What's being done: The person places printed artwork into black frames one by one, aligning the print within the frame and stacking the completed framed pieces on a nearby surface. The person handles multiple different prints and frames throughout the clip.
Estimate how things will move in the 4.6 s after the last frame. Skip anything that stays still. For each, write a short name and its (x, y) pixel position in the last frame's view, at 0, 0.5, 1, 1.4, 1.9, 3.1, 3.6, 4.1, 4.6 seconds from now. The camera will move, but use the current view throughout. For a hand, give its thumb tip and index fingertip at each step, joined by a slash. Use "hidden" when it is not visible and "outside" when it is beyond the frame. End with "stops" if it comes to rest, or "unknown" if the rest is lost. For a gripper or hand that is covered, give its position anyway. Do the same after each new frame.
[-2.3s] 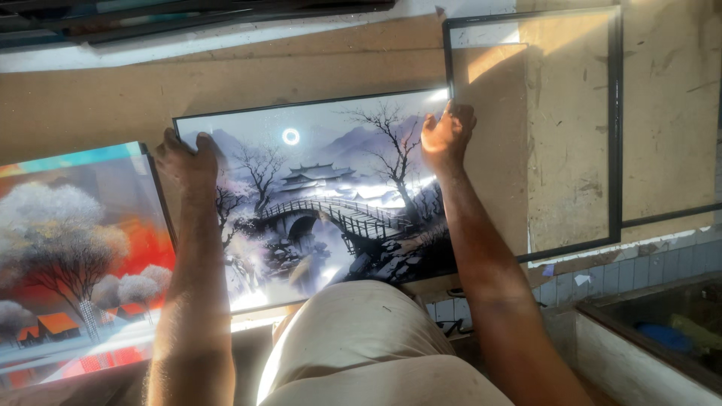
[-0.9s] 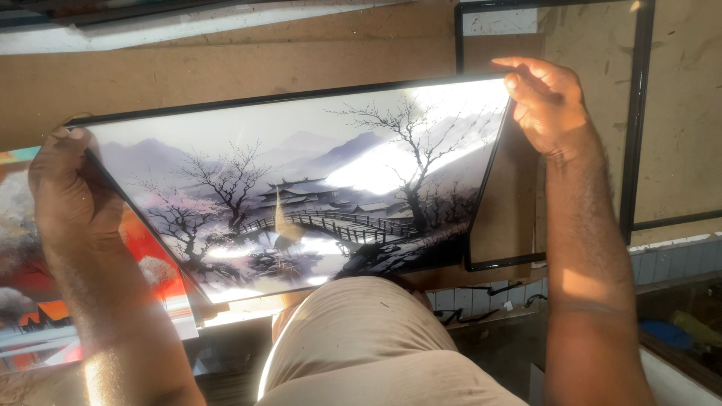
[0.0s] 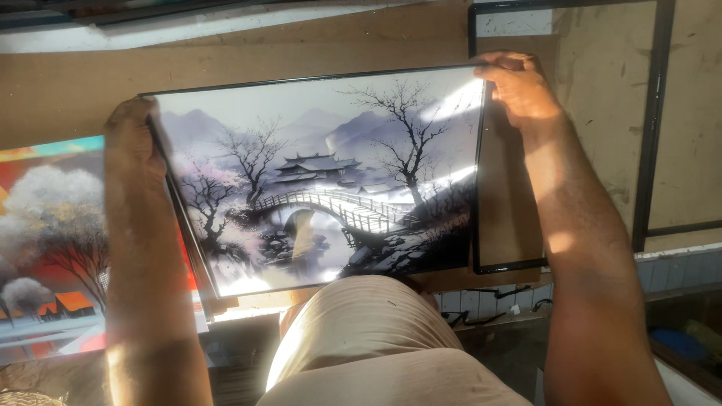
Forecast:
black-framed bridge landscape print: (322, 186) (354, 198) (346, 177) (346, 169) (354, 158) (399, 124) (396, 122) (379, 131) (350, 154)
left hand: (148, 103)/(149, 97) (223, 161)/(210, 150) (241, 289)/(234, 282) (251, 287)/(237, 280) (254, 275)/(244, 272) (423, 224)/(408, 191) (412, 208)/(380, 180) (290, 94)/(237, 65) (315, 169)/(279, 121)
right hand: (480, 74)/(496, 57) (493, 136)/(504, 115) (492, 238)/(496, 231) (494, 228)/(500, 226) (492, 164)/(501, 163) (384, 63)/(386, 13) (379, 71)/(378, 14) (368, 82)/(367, 22) (374, 186)/(376, 153)

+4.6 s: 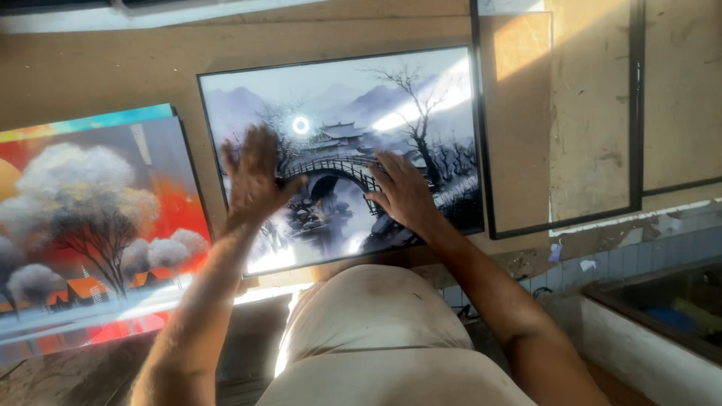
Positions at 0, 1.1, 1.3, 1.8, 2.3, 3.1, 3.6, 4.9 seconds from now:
black-framed bridge landscape print: (344, 164) (366, 156) (371, 150) (383, 148) (443, 97) outside outside hidden
thin black picture frame: (562, 107) (562, 107) (562, 107) (562, 107) (562, 107) (562, 107) (562, 107) (530, 124)
left hand: (308, 177)/(272, 129) (254, 248)/(244, 246) (260, 252)/(254, 246) (260, 252)/(262, 246) (251, 239)/(234, 200) outside outside (260, 203)/(220, 193)
right hand: (367, 196)/(370, 163) (495, 221)/(508, 207) (499, 213)/(509, 204) (514, 216)/(513, 209) (603, 200)/(595, 172) outside outside (474, 211)/(478, 198)

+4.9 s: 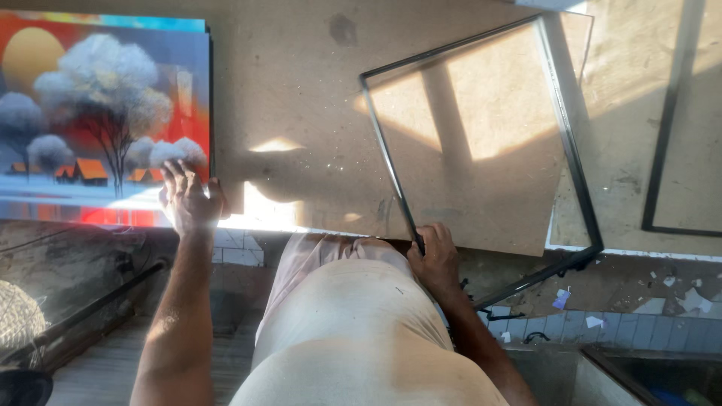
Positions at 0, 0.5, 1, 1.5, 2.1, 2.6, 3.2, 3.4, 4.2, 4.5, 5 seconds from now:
orange sunset print with white trees: (96, 126) (96, 126) (162, 129) (140, 122) (158, 120) (153, 141) (281, 133) (347, 128) (377, 132) stops
thin black picture frame: (483, 164) (403, 120) (387, 102) (387, 102) (387, 102) (387, 102) (387, 102) (387, 102) (387, 102) (387, 102) (395, 113)
left hand: (213, 180)/(179, 160) (186, 173)/(182, 167) (48, 181)/(24, 184) (67, 185)/(39, 179) (38, 186)/(20, 190) outside (119, 175)/(115, 144) (201, 153)/(206, 122) (262, 152)/(264, 128) (267, 151)/(265, 128) (272, 157)/(253, 120)
right hand: (414, 243)/(419, 229) (410, 218)/(407, 207) (226, 195)/(231, 176) (215, 194)/(232, 192) (214, 195)/(230, 185) (218, 180)/(224, 150) (389, 220)/(402, 186) (450, 220)/(468, 188) (490, 214)/(510, 182) (489, 214)/(510, 183) (494, 208)/(519, 182)

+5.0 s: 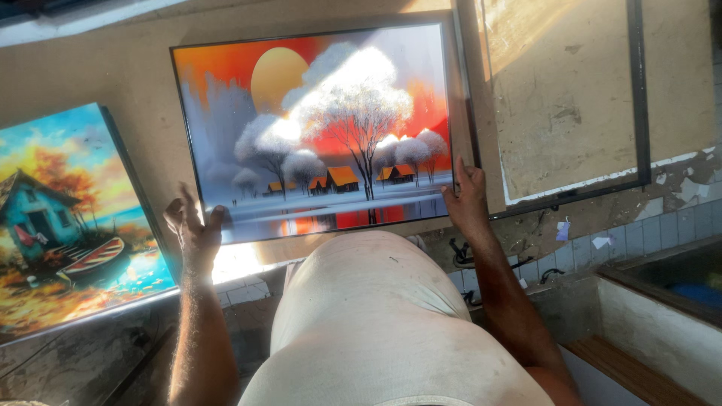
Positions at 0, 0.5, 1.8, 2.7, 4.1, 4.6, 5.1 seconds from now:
orange sunset print with white trees: (318, 135) (323, 131) (307, 154) (288, 147) (320, 182) (349, 161) (343, 155)
thin black picture frame: (318, 135) (320, 133) (304, 157) (289, 149) (318, 182) (349, 164) (343, 159)
left hand: (216, 212)/(182, 184) (228, 239)/(217, 227) (214, 266)/(214, 253) (219, 280)/(207, 277) (183, 128)/(169, 111) (346, 263)/(332, 230) (347, 256)/(333, 225)
right hand: (445, 189)/(461, 157) (452, 204)/(458, 192) (458, 210)/(458, 203) (440, 211)/(452, 209) (423, 69)/(427, 54) unknown

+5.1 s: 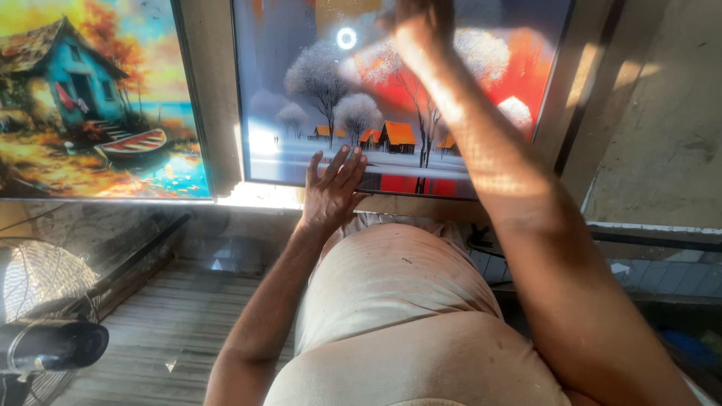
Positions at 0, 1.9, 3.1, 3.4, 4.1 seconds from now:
orange sunset print with white trees: (395, 90) outside outside outside hidden
thin black picture frame: (395, 90) outside outside outside hidden
thin black picture frame: (654, 118) (654, 118) (654, 118) (604, 69) (419, 85)

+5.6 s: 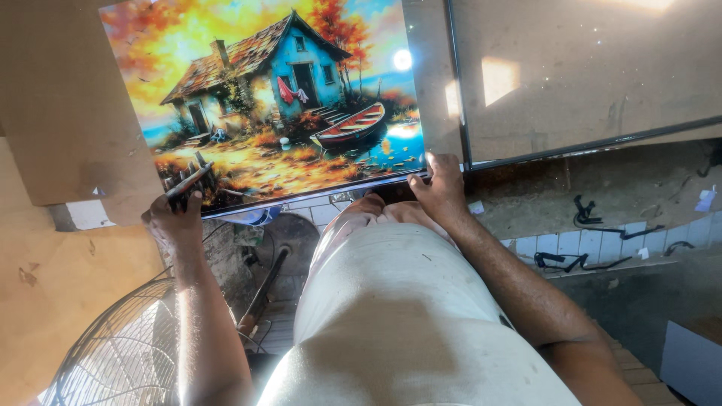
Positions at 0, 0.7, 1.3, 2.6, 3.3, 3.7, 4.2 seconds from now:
colorful cottage and boat print: (269, 96) (269, 95) (282, 72) (290, 58) outside outside outside
left hand: (199, 196)/(172, 201) (197, 197)/(177, 205) (223, 195)/(196, 201) (178, 173)/(183, 177) unknown
right hand: (412, 177)/(426, 161) (405, 170)/(422, 156) (379, 166)/(386, 155) (446, 100)/(460, 85) (475, 149)/(467, 125) unknown

